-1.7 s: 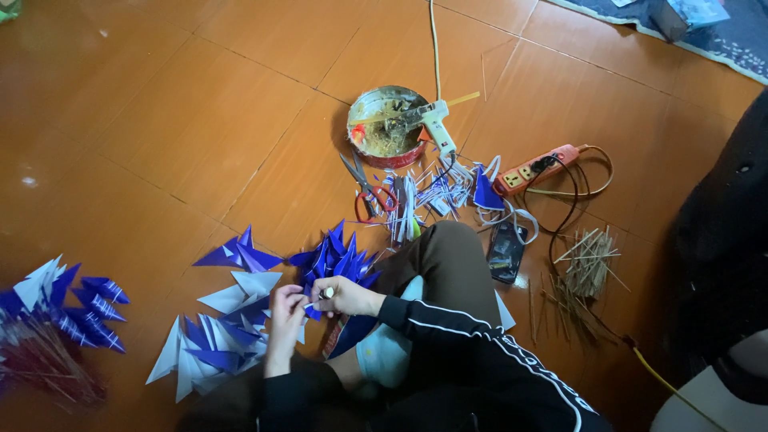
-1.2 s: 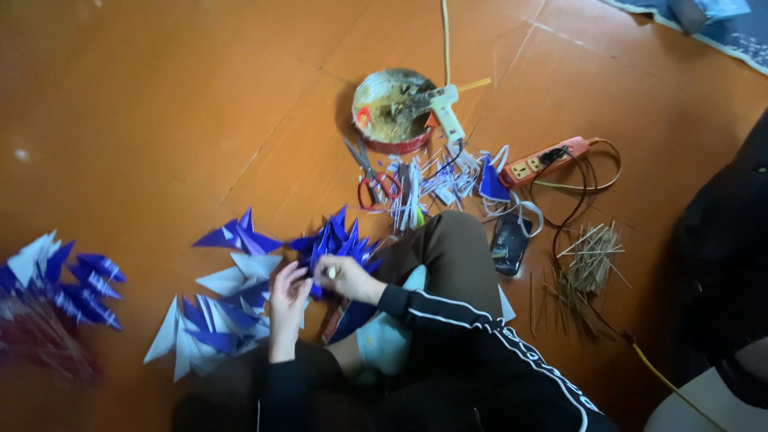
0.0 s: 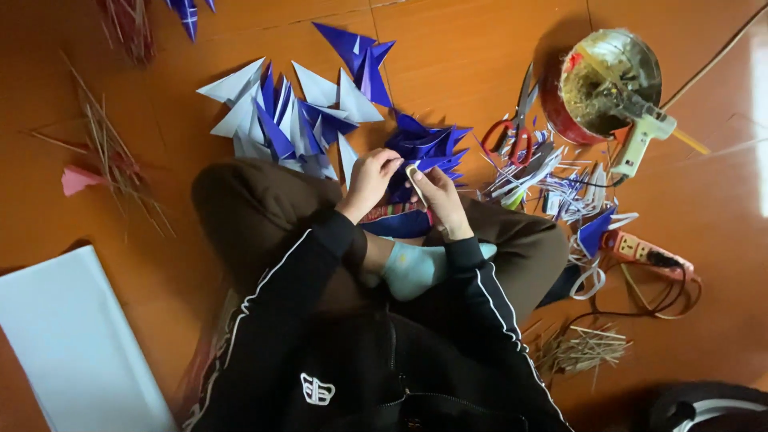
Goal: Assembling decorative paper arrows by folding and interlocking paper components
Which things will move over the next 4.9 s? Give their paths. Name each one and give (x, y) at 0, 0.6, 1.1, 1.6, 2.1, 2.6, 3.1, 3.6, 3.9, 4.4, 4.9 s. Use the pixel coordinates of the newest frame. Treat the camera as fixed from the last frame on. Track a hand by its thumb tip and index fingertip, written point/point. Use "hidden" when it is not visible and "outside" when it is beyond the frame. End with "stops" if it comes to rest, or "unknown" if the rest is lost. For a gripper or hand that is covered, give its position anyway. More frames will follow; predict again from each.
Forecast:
small white stapler: (415, 182) (430, 172) (461, 172) (440, 177) (436, 195) (435, 203) (433, 182) (455, 171) (460, 179) (443, 162) (439, 164)
blue and white folded paper: hidden (367, 78) (375, 80) (433, 140) (441, 156) (434, 172) (422, 180) (445, 165) (447, 159) (432, 159) (436, 165)
left hand: (403, 161)/(401, 160) (396, 151)/(396, 153) (391, 101)/(383, 91) (426, 145)/(427, 132) (419, 160)/(417, 160) (424, 163)/(425, 154) (420, 166)/(428, 152) (424, 165)/(424, 166) (419, 154)/(418, 158) (419, 144)/(417, 144) (422, 152)/(425, 150)
right hand: (415, 169)/(414, 172) (441, 157)/(434, 164) (458, 163)/(457, 156) (430, 170)/(442, 139) (449, 157)/(447, 157) (430, 171)/(436, 165) (416, 181)/(420, 177) (433, 165)/(450, 147) (468, 151)/(491, 137) (435, 167)/(445, 160) (438, 163)/(437, 166)

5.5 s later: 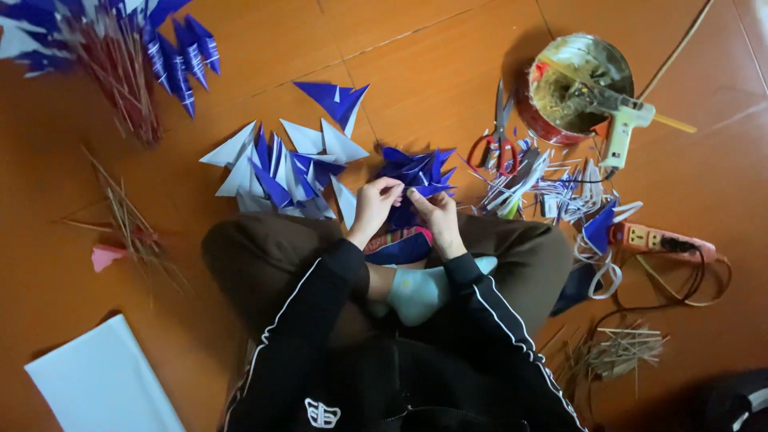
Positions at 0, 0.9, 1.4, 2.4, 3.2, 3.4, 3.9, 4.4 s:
small white stapler: (428, 204) (430, 195) (423, 198) (428, 224) (428, 231) (427, 233) (422, 211) (435, 196)
blue and white folded paper: (341, 144) (342, 157) (402, 184) (408, 206) (413, 203) (410, 206) (405, 211) (416, 194)
left hand: (402, 187)/(402, 185) (344, 154)/(332, 155) (397, 174)/(401, 168) (393, 194)/(399, 195) (403, 199)/(406, 196) (403, 199)/(406, 194) (398, 204)/(402, 189) (410, 202)/(407, 191)
right hand: (411, 192)/(414, 199) (445, 182)/(435, 187) (416, 197)/(415, 174) (428, 192)/(428, 191) (417, 199)/(419, 192) (411, 204)/(414, 199) (407, 215)/(408, 212) (417, 198)/(425, 182)

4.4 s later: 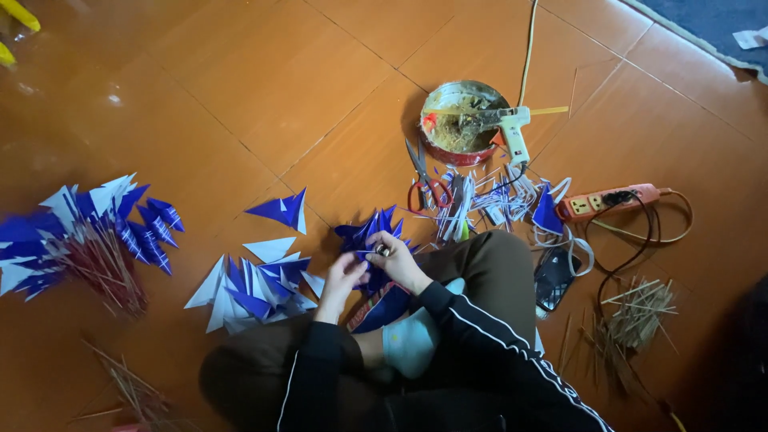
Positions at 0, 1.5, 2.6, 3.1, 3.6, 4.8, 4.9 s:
small white stapler: (380, 250) (360, 259) (378, 259) (378, 252) (378, 250) hidden hidden
blue and white folded paper: (365, 254) (352, 264) (368, 250) (361, 251) hidden hidden hidden
blue and white folded paper: hidden (294, 209) (294, 209) (294, 209) (294, 209) (378, 233) (376, 241)
left hand: (365, 263)/(361, 255) (347, 250)/(348, 254) (360, 252)/(361, 251) (352, 257)/(355, 251) (294, 241)/(294, 238) (376, 265)/(372, 247) (383, 280)/(379, 259)
right hand: (366, 258)/(366, 241) (359, 258)/(363, 256) (363, 257)/(373, 260) (366, 246)/(376, 250) (362, 261)/(363, 238) (379, 229)/(378, 230) (372, 237)/(376, 230)

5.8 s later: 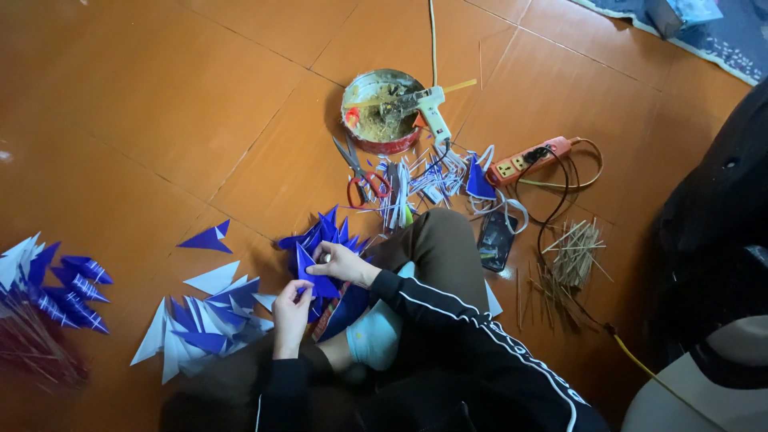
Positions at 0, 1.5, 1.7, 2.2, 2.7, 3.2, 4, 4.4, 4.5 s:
small white stapler: hidden (336, 283) (338, 289) (339, 298) (327, 290) (329, 271) (317, 282) stops
left hand: (311, 291)/(313, 285) (301, 275)/(298, 282) (297, 278)/(304, 281) (309, 284)/(308, 277) (312, 288)/(302, 270) (316, 287)/(318, 287) (307, 284)/(306, 282) (314, 287)/(312, 277) (319, 290)/(313, 276)
right hand: (308, 274)/(315, 263) (319, 257)/(321, 255) (321, 264)/(322, 259) (316, 282)/(314, 275) (314, 299)/(313, 295) (313, 283)/(310, 260) (315, 285)/(318, 272) (313, 281)/(321, 280) (313, 281)/(320, 280)

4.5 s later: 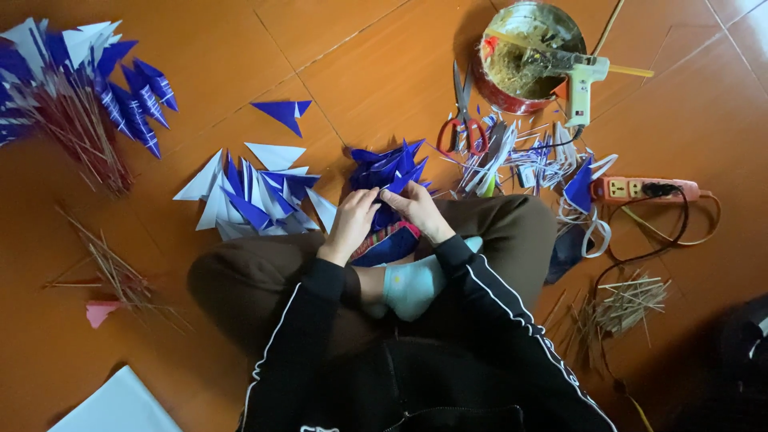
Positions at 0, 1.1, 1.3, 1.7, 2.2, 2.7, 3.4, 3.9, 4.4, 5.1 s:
small white stapler: (386, 194) (405, 181) (404, 186) (398, 197) (399, 209) (401, 206) (398, 209) (395, 195) (386, 204) (404, 185)
blue and white folded paper: (284, 113) (290, 110) (292, 118) (324, 144) (377, 185) (384, 177) (386, 183) (378, 201) (374, 205) (389, 190)
left hand: (380, 204)/(380, 188) (288, 114)/(290, 94) (287, 120)/(295, 105) (328, 149)/(323, 143) (378, 189)/(370, 184) (370, 184)/(369, 186) (367, 182)/(373, 187) (365, 189)/(363, 177) (366, 199)/(369, 173) (375, 188)/(378, 187)
right hand: (379, 193)/(385, 195) (419, 163)/(408, 172) (415, 168)/(413, 169) (398, 177)/(391, 175) (384, 183)/(389, 178) (392, 176)/(397, 174) (386, 178)/(387, 172) (374, 198)/(376, 192) (372, 209)/(373, 206) (377, 187)/(382, 168)

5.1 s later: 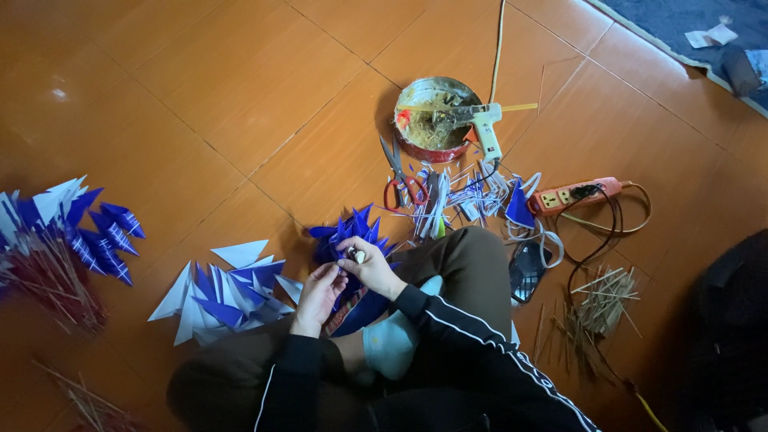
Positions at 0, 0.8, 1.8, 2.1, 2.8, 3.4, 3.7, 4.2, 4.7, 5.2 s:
small white stapler: (358, 256) (349, 250) (342, 264) (343, 262) (365, 257) (361, 261) (349, 268) (357, 285) (357, 283) (362, 293)
blue and white folded paper: (240, 253) (240, 253) (240, 253) (240, 253) (226, 271) (212, 256) (279, 268) (320, 270) (329, 262) (338, 276)
left hand: (337, 266)/(340, 264) (316, 255)/(319, 261) (330, 259)/(333, 250) (330, 263)/(334, 255) (219, 275)/(224, 275) (239, 251)/(236, 255) (293, 248)/(293, 243) (327, 272)/(322, 273) (317, 271)/(316, 274) (327, 272)/(324, 265)
right hand: (335, 265)/(333, 246) (347, 245)/(343, 241) (334, 266)/(342, 265) (334, 263)/(347, 266) (369, 238)/(365, 236) (349, 257)/(350, 250) (333, 272)/(330, 259) (336, 269)/(332, 262) (340, 254)/(344, 256) (337, 273)/(336, 266)

